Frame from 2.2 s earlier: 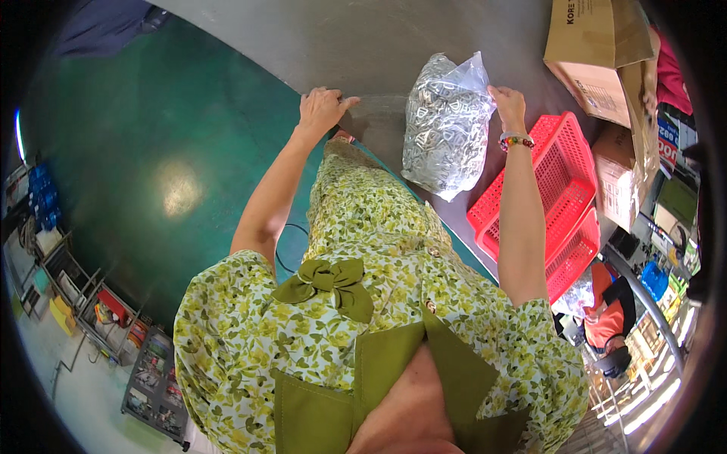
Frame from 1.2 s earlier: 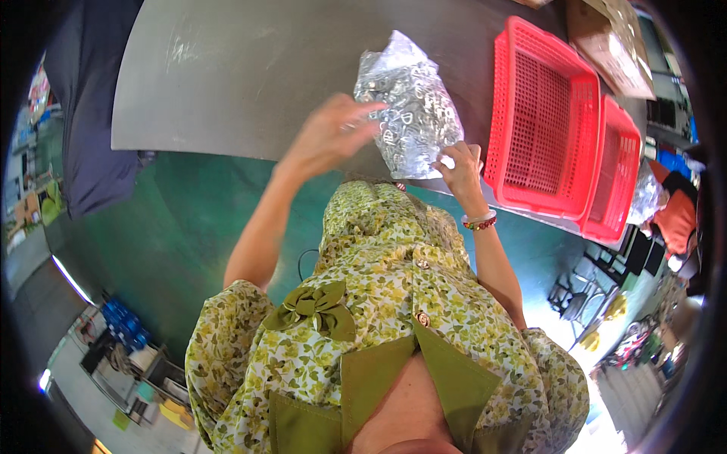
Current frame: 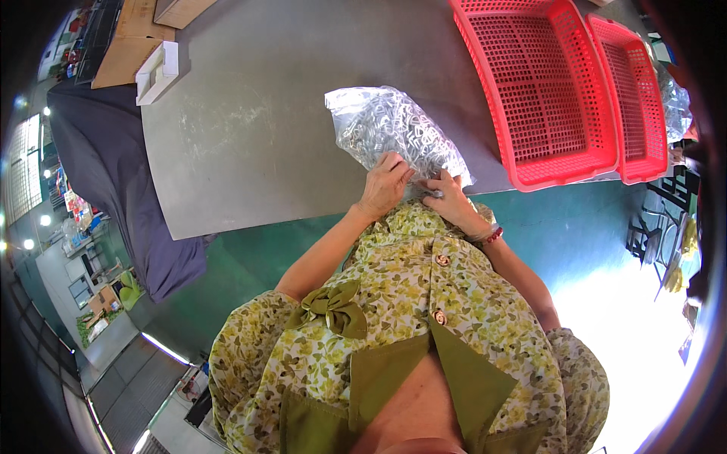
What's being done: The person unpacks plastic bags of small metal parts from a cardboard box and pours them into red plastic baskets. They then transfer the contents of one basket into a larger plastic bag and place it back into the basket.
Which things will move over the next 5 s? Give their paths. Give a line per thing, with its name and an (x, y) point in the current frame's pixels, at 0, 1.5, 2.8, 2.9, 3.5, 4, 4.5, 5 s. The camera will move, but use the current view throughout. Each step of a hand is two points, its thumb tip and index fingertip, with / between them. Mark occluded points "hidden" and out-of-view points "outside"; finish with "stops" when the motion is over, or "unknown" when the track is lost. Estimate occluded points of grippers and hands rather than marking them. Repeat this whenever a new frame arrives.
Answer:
clear plastic bag of small metal parts: (395, 138) (367, 130) (345, 147) (346, 146) (381, 136) (400, 123) (410, 128) (407, 129)
crumpled strips of clear tape: hidden hidden hidden hidden (364, 203) (377, 201) (390, 199) (376, 185)
left hand: (412, 172)/(406, 171) (395, 151)/(376, 152) (385, 171)/(369, 157) (386, 169)/(375, 157) (357, 221)/(357, 217) (397, 144)/(395, 137) (380, 222)/(384, 224) (350, 181)/(356, 195)
right hand: (422, 202)/(420, 184) (409, 176)/(406, 161) (358, 138)/(369, 122) (356, 140)/(368, 129) (398, 114)/(411, 103) (438, 177)/(434, 167) (436, 158)/(436, 155) (427, 179)/(430, 172)

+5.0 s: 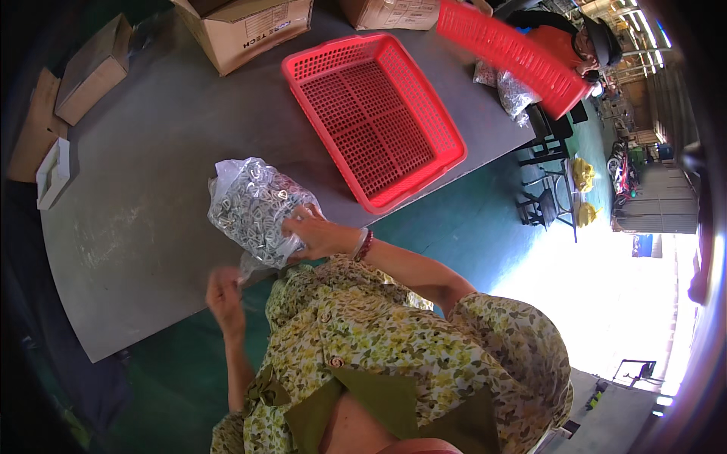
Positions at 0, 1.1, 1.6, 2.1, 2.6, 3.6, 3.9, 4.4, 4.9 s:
crumpled strips of clear tape: (247, 269) (165, 355) (183, 254) (230, 264) (241, 295) (318, 252) (302, 264) (288, 268) hidden
left hand: (223, 272)/(232, 284) (150, 365)/(154, 354) (168, 220)/(156, 214) (229, 228)/(223, 228) (236, 265)/(230, 245) (283, 234)/(271, 242) (278, 227)/(259, 222) (278, 208)/(257, 202) (267, 221)/(263, 223)
right hand: (291, 250)/(292, 242) (323, 208)/(319, 206) (332, 226)/(323, 213) (302, 222)/(302, 213) (305, 211)/(302, 208) (304, 196)/(303, 197) (305, 194)/(303, 195) (303, 199)/(302, 200) (289, 224)/(287, 215)

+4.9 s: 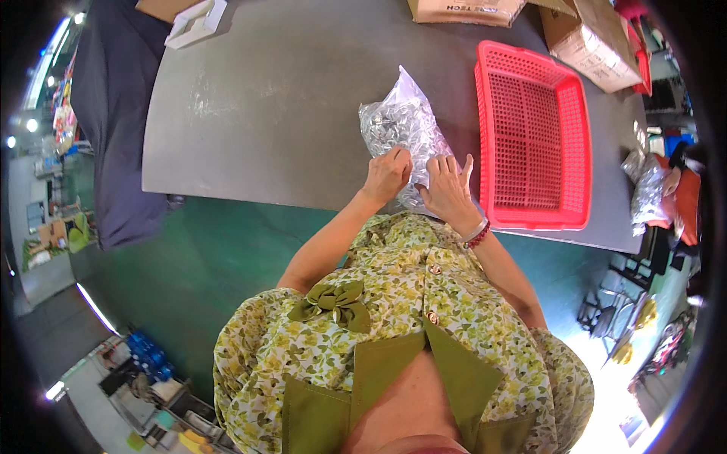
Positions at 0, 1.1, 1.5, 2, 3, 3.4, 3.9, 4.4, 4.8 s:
clear plastic bag of small metal parts: (406, 138) (411, 141) (415, 147) (415, 144) (417, 151) (411, 155) (403, 152) (408, 153) (411, 151)
crumpled strips of clear tape: hidden hidden (373, 165) (368, 197) hidden hidden hidden hidden hidden
left hand: (409, 163)/(406, 162) (402, 173)/(401, 160) (408, 141)/(409, 119) (408, 163)/(395, 149) (390, 191)/(392, 178) (390, 196)/(391, 182) (405, 191)/(400, 180) (407, 165)/(402, 158) (404, 163)/(402, 158)
right hand: (428, 178)/(432, 169) (429, 185)/(427, 186) (422, 189)/(425, 191) (431, 162)/(437, 168) (457, 148)/(465, 152) (447, 161)/(451, 154) (419, 156)/(416, 155) (424, 153)/(440, 157) (400, 188)/(413, 193)

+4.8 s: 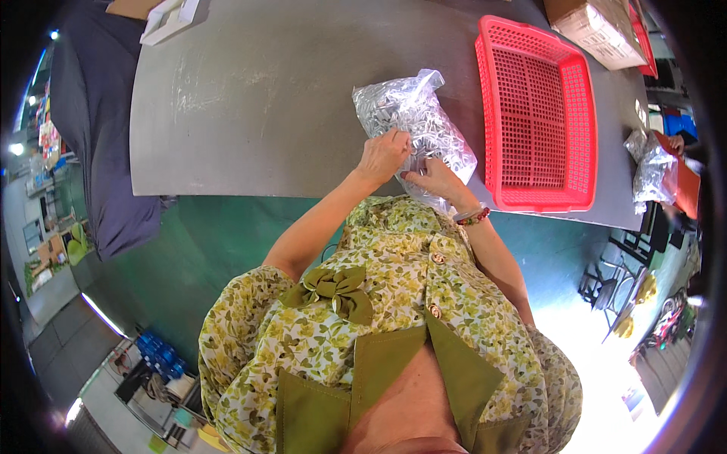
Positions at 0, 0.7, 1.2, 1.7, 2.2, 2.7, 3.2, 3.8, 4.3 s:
clear plastic bag of small metal parts: (415, 134) (413, 130) (412, 136) (412, 136) (410, 136) (409, 137) (407, 139) (390, 140) (397, 144)
crumpled strips of clear tape: hidden hidden (365, 158) (369, 165) (363, 157) (357, 148) (350, 138) (341, 129) hidden
left hand: (407, 146)/(405, 141) (403, 139)/(408, 131) (413, 145)/(400, 135) (412, 129)/(395, 128) (415, 140)/(405, 132) (407, 128)/(407, 117) (407, 120)/(406, 118) (395, 107)/(382, 105) (379, 94)/(380, 102)
right hand: (405, 174)/(418, 178) (422, 168)/(437, 156) (435, 168)/(431, 154) (434, 171)/(429, 158) (432, 169)/(430, 160) (427, 166)/(427, 162) (425, 176)/(426, 172) (403, 174)/(403, 173) (407, 191)/(406, 179)

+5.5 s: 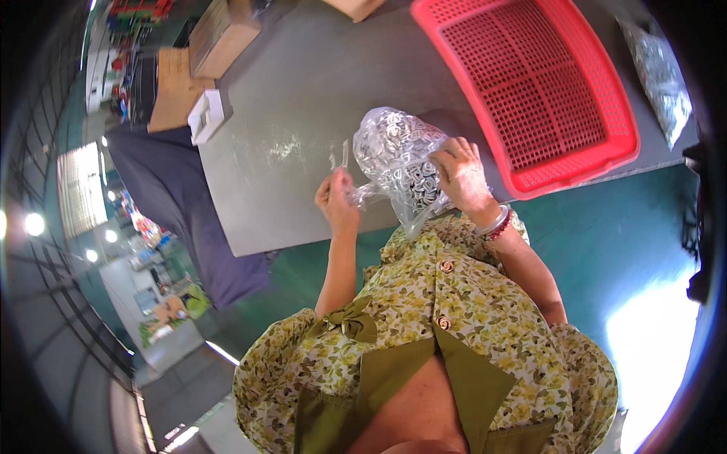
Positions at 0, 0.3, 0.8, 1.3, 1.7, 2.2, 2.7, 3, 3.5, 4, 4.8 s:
clear plastic bag of small metal parts: (406, 165) (408, 167) (448, 143) (454, 146) (452, 145) (439, 148) (433, 152) (429, 154) (433, 159) (426, 161) (432, 158)
crumpled strips of clear tape: (356, 191) (368, 212) (386, 200) (355, 220) (330, 233) (384, 210) (368, 189) (363, 162) (387, 197) (396, 194) (385, 210)
left hand: (336, 172)/(344, 184) (342, 200)/(353, 211) (363, 181)/(370, 190) (335, 205)/(320, 197) (293, 244)/(293, 242) (381, 166)/(386, 158) (422, 156)/(409, 151) (409, 157)/(404, 148) (403, 169)/(409, 156) (422, 150)/(409, 149) (399, 160)/(392, 163)
right hand: (440, 164)/(434, 158) (443, 176)/(434, 153) (476, 185)/(470, 184) (479, 163)/(479, 143) (481, 126)/(482, 125) (453, 133)/(451, 134) (439, 141)/(439, 141) (435, 147)/(434, 149) (480, 124)/(479, 123) (440, 153)/(437, 130) (460, 160)/(444, 145)

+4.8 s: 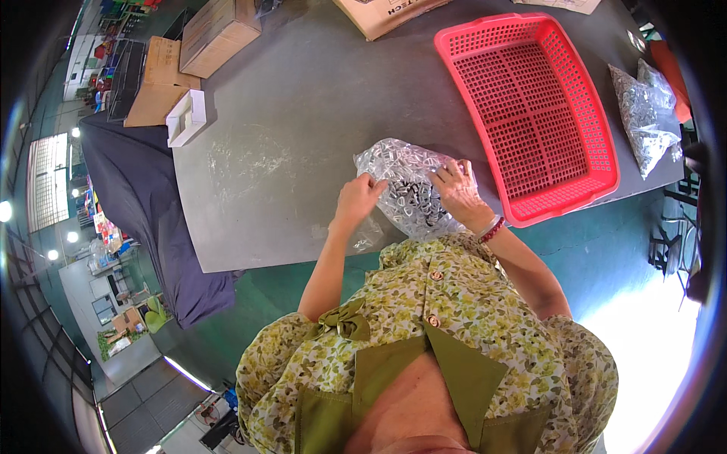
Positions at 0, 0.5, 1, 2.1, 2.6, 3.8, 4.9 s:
crumpled strips of clear tape: (365, 234) (332, 201) (370, 211) (357, 229) (356, 205) (363, 235) (573, 377)
left hand: (381, 185)/(374, 188) (378, 179)/(381, 169) (387, 159)/(385, 165) (337, 196)/(345, 196) (339, 181)/(344, 178) (351, 226)/(335, 211) (559, 394)/(579, 388)
right hand: (442, 188)/(427, 173) (424, 198)/(419, 187) (420, 206)/(419, 197) (382, 210)/(399, 195) (388, 180)/(391, 190) (405, 223)/(370, 207) (585, 373)/(594, 354)

